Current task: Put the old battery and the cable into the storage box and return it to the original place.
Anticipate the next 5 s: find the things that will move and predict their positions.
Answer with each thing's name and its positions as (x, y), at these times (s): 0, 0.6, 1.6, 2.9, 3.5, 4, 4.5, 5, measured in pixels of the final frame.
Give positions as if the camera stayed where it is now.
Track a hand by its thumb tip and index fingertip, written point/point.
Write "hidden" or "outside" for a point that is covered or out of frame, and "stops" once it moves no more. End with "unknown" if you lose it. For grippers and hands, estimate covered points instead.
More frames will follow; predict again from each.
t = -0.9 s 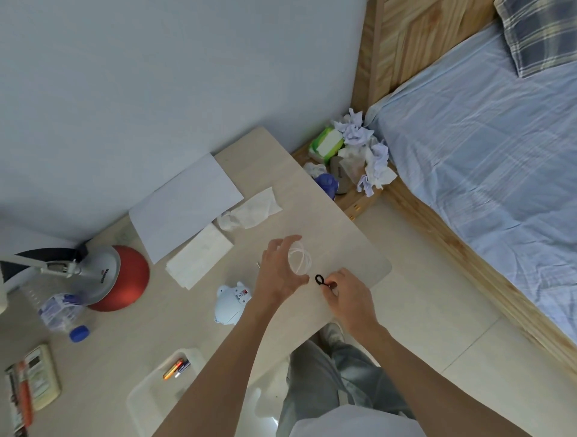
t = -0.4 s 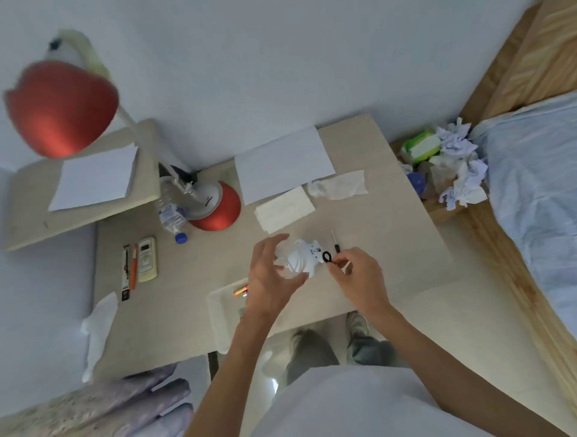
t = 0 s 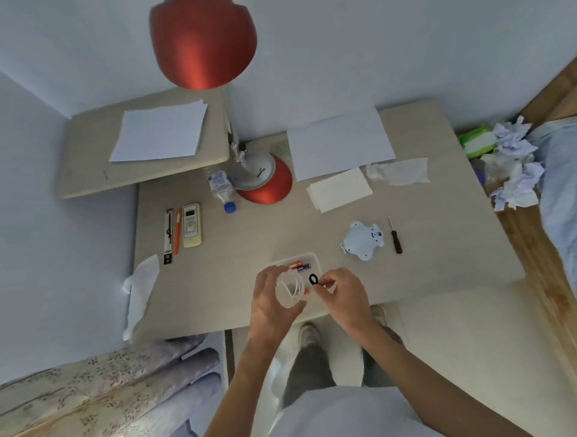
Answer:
coiled white cable: (290, 287) (291, 288) (285, 288) (278, 259) (279, 226) (354, 239) outside outside
black hair tie: (314, 279) (310, 284) (306, 279) (303, 257) (318, 233) (409, 246) outside outside
clear plastic storage box: (300, 287) (300, 287) (300, 287) (289, 261) (292, 239) (375, 255) outside outside
small black-handled screwdriver: (395, 238) (395, 238) (395, 238) (394, 226) (404, 228) (543, 267) outside hidden
left hand: (304, 304)/(288, 269) (300, 304)/(287, 272) (271, 297)/(256, 273) (257, 262)/(254, 237) (249, 229)/(253, 184) (306, 234)/(322, 174) outside unknown
right hand: (315, 285)/(319, 286) (313, 291)/(316, 292) (364, 274)/(367, 273) (399, 231)/(400, 231) (402, 224)/(402, 216) (521, 254)/(533, 246) outside unknown

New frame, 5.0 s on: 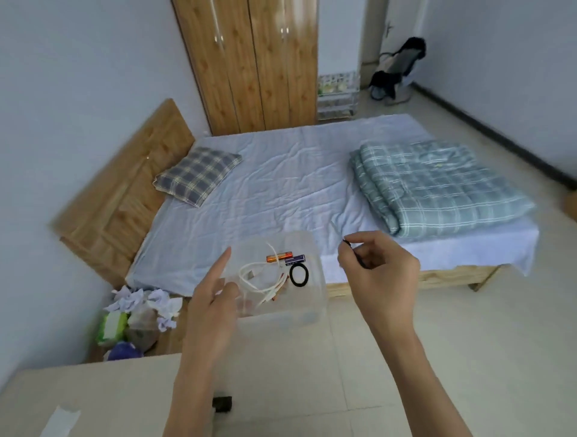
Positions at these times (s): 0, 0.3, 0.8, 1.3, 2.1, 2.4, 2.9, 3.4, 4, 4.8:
coiled white cable: (262, 278) (348, 252) (558, 233) outside outside outside outside outside outside outside
black hair tie: (299, 275) (379, 262) outside outside outside outside outside outside outside outside
clear plastic storage box: (276, 281) (357, 259) (566, 246) outside outside outside outside outside outside outside
small black-handled screwdriver: (351, 248) (447, 254) outside outside outside outside outside outside outside outside
left hand: (233, 283)/(235, 246) (324, 250)/(334, 216) (537, 224)/(567, 197) outside outside outside outside outside outside outside
right hand: (345, 248)/(346, 245) (436, 261)/(439, 256) outside outside outside outside outside outside outside outside

